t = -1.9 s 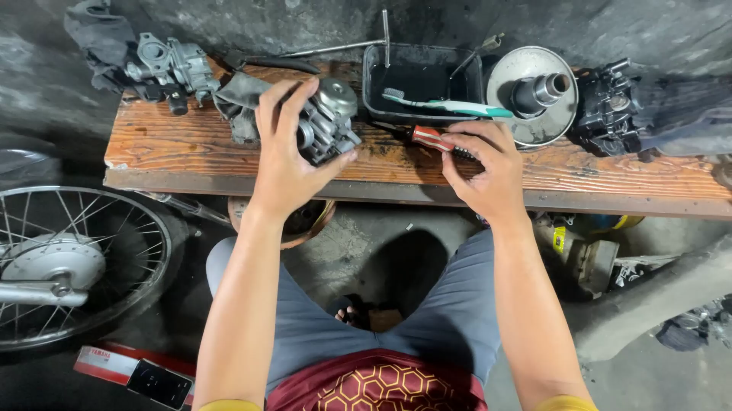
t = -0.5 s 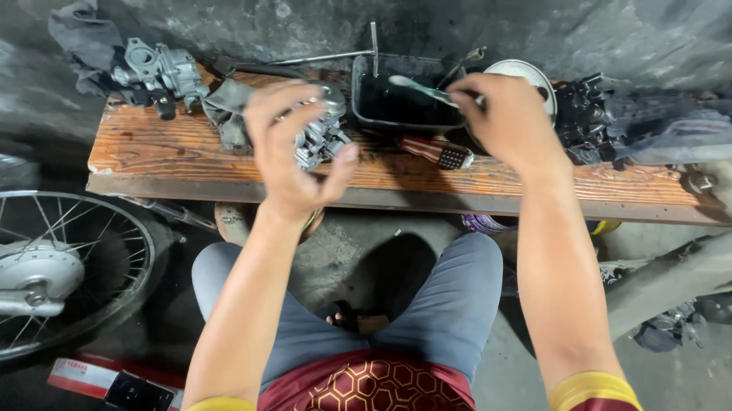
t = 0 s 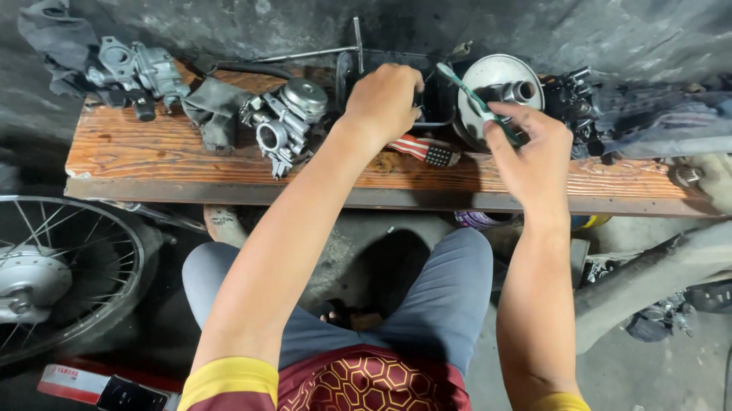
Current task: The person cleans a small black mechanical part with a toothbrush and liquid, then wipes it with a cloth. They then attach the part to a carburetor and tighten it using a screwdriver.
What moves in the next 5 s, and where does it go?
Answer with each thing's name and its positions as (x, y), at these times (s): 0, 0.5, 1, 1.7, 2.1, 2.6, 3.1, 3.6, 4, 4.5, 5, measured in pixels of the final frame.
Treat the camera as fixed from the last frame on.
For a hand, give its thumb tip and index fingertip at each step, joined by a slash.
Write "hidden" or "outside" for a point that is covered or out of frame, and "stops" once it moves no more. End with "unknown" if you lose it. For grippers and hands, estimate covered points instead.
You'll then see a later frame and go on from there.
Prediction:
green and white toothbrush: (480, 106) (484, 102) (478, 103) (490, 112) (471, 127) (465, 123) (463, 110) (473, 116) (472, 121) (480, 113) (464, 120)
small black part with wire: hidden (421, 101) (417, 94) (408, 89) (403, 102) (403, 102) (409, 96) (409, 98) (404, 99) (407, 91) (400, 91)
left hand: (414, 112)/(417, 92) (401, 115)/(421, 110) (410, 106)/(410, 85) (412, 105)/(404, 75) (414, 107)/(404, 79) (419, 104)/(402, 80) (416, 110)/(403, 94) (417, 111)/(399, 98) (415, 107)/(398, 91) (412, 107)/(398, 75) (412, 112)/(387, 84)
right hand: (491, 125)/(489, 105) (497, 116)/(500, 109) (497, 124)/(500, 124) (510, 130)/(508, 113) (494, 140)/(486, 133) (488, 138)/(481, 124) (481, 129)/(473, 112) (502, 136)/(492, 118) (502, 136)/(492, 121) (502, 127)/(492, 120) (479, 127)/(470, 117)

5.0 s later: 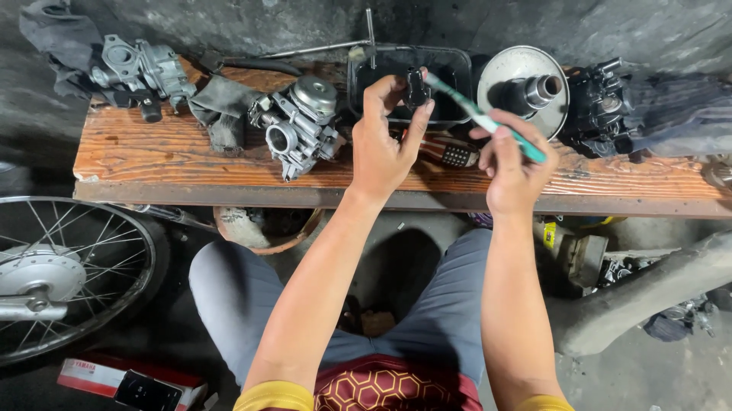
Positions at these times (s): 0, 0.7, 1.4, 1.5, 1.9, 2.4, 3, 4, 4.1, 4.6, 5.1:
small black part with wire: (415, 88) (406, 90) (401, 85) (405, 88) (410, 90) (398, 85) (408, 84) (414, 91) (414, 89) (413, 86) (415, 92)
left hand: (428, 111)/(402, 81) (408, 105)/(400, 80) (424, 98)/(403, 88) (422, 105)/(401, 95) (416, 108)/(406, 98) (412, 106)/(402, 83) (414, 103)/(405, 79) (420, 102)/(412, 70) (418, 101)/(407, 63) (418, 104)/(406, 72) (423, 106)/(410, 83)
right hand: (500, 126)/(490, 115) (509, 139)/(498, 118) (514, 141)/(505, 123) (505, 140)/(497, 121) (504, 137)/(495, 117) (506, 143)/(494, 130) (517, 140)/(504, 120) (503, 125)/(491, 120) (493, 124)/(483, 118) (530, 132)/(515, 120) (519, 133)/(505, 119)

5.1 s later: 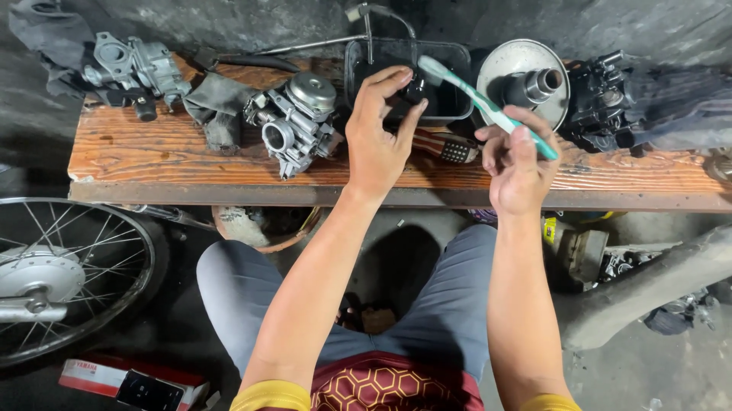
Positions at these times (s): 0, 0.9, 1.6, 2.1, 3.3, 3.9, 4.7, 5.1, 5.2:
green and white toothbrush: (488, 108) (489, 111) (480, 97) (482, 102) (508, 101) (490, 113) (481, 116) (490, 117) (497, 112)
left hand: (422, 102)/(408, 79) (414, 104)/(417, 89) (419, 103)/(410, 90) (426, 109)/(407, 94) (431, 107)/(402, 83) (425, 103)/(396, 92) (423, 104)/(397, 100) stops
right hand: (520, 129)/(506, 115) (522, 130)/(507, 117) (497, 130)/(493, 111) (508, 124)/(498, 107) (534, 130)/(530, 121) (518, 132)/(511, 126) (514, 140)/(503, 131) (523, 138)/(514, 134) (523, 129)/(513, 127)

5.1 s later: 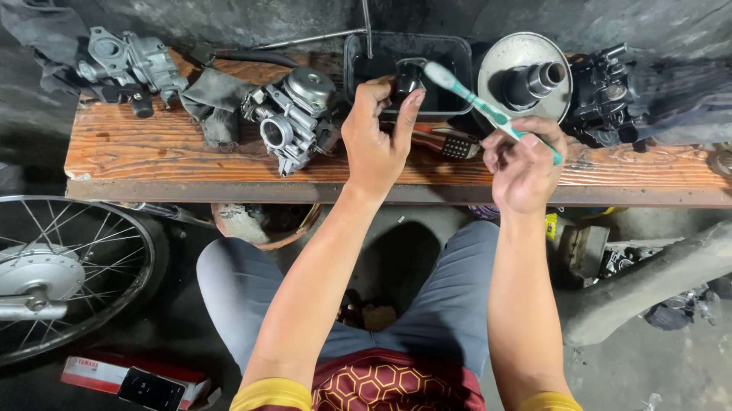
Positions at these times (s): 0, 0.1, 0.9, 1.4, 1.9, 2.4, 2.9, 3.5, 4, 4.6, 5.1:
green and white toothbrush: (492, 113) (500, 108) (481, 112) (470, 110) (444, 110) stops
small black part with wire: (408, 78) (408, 78) (417, 76) (423, 84) (419, 96) (438, 120) (400, 106) (406, 135) (424, 180) (403, 197) (410, 191)
small gray cloth: (216, 103) (216, 103) (216, 103) (216, 103) (216, 103) (216, 103) (216, 103) (122, 103) (396, 184) (394, 162) (383, 186)
left hand: (417, 100)/(395, 99) (417, 101)/(395, 96) (418, 97)/(402, 73) (424, 99)/(423, 68) (424, 110)/(414, 69) (400, 132)/(437, 111) (202, 77)/(181, 49) (93, 124)/(59, 106) (402, 191)/(412, 159) (387, 162)/(399, 151) (410, 191)/(403, 182)
right hand: (525, 134)/(516, 130) (526, 125)/(516, 122) (514, 116)/(534, 89) (503, 116)/(504, 83) (514, 141)/(506, 136) (422, 118)/(430, 104) (393, 114)/(400, 98) (407, 143)/(421, 133) (410, 192)/(427, 169) (403, 207)/(419, 191) (410, 192)/(423, 195)

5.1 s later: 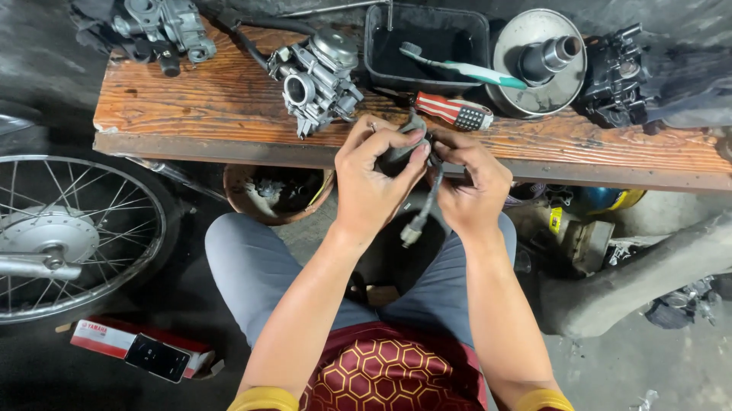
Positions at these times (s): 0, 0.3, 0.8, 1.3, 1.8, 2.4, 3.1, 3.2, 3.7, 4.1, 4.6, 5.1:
small black part with wire: (426, 148) (428, 138) (427, 132) (425, 141) (434, 148) (425, 144) (414, 148) (415, 151) (427, 174) (422, 152) (422, 154) (403, 165)
small gray cloth: (400, 143) (405, 162) (396, 146) (402, 139) (427, 135) (468, 129) (443, 141) (442, 148) (449, 142) (451, 137) (448, 135) outside
left hand: (426, 147)/(420, 137) (422, 142)/(410, 138) (415, 139)/(403, 120) (426, 145)/(421, 111) (441, 152)/(436, 117) (427, 154)/(416, 118) (420, 160)/(417, 117) (419, 165)/(417, 123) (427, 176)/(428, 154) (418, 168)/(406, 132) (420, 174)/(407, 140) (396, 179)/(389, 148)
right hand: (424, 152)/(437, 155) (435, 142)/(441, 147) (440, 149)/(446, 115) (413, 169)/(442, 123) (425, 152)/(465, 109) (481, 135)/(495, 126) (430, 154)/(432, 126) (438, 157)/(436, 133) (453, 139)/(452, 130) (455, 145)/(450, 116) (462, 131)/(455, 129) outside/(438, 16)

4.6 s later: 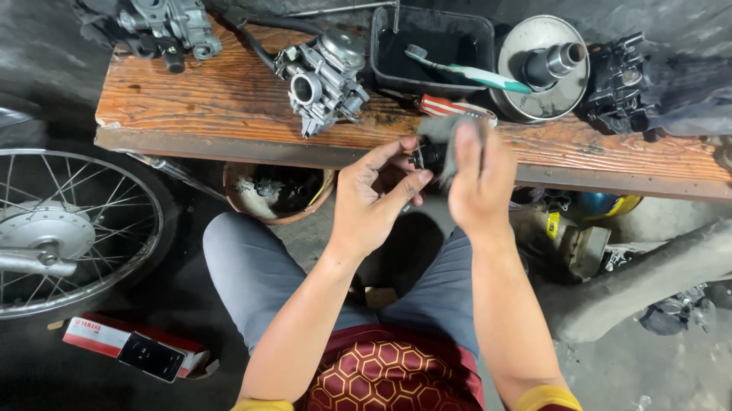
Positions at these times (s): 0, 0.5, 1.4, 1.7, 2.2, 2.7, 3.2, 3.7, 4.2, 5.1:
small black part with wire: (430, 155) (410, 166) (379, 159) (378, 164) (392, 154) (422, 173) (417, 167) (431, 180) (430, 196) (432, 183)
small gray cloth: (455, 137) (448, 2) (411, 22) (399, 28) (401, 136) (431, 155) (429, 176) (457, 184) (447, 183) (449, 199)
left hand: (427, 175)/(415, 141) (403, 180)/(396, 149) (379, 174)/(369, 142) (397, 188)/(369, 152) (392, 165)/(404, 140) (425, 183)/(421, 144) (420, 180)/(424, 136) (432, 203)/(429, 150) (445, 205)/(441, 147) (436, 197)/(434, 155)
right hand: (470, 134)/(462, 131) outside/(448, 19) outside (418, 31)/outside (408, 157)/(391, 130) (451, 166)/(433, 149) (423, 195)/(429, 181) (466, 191)/(462, 172) (447, 196)/(436, 183) (455, 184)/(450, 165)

